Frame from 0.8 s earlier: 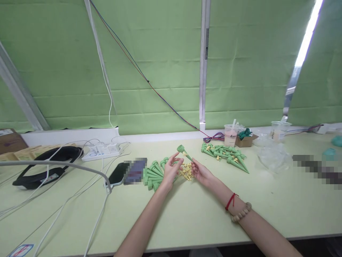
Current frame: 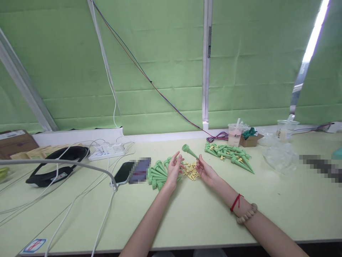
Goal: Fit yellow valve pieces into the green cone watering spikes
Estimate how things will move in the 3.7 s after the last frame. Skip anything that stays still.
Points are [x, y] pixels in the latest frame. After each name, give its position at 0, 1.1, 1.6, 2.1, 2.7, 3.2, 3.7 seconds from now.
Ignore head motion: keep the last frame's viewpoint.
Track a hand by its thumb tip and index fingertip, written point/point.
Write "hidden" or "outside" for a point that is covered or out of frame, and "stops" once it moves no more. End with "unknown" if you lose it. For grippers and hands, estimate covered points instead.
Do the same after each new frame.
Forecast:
left hand: [181, 155]/[180, 152] [185, 158]/[187, 165] [187, 161]/[184, 173] [188, 160]/[189, 167] [190, 162]/[190, 167] [191, 164]/[191, 169] [190, 162]/[190, 163]
right hand: [198, 155]/[198, 160] [189, 162]/[192, 172] [190, 168]/[188, 175] [188, 167]/[190, 175] [190, 164]/[189, 168] [190, 167]/[191, 173] [189, 166]/[189, 170]

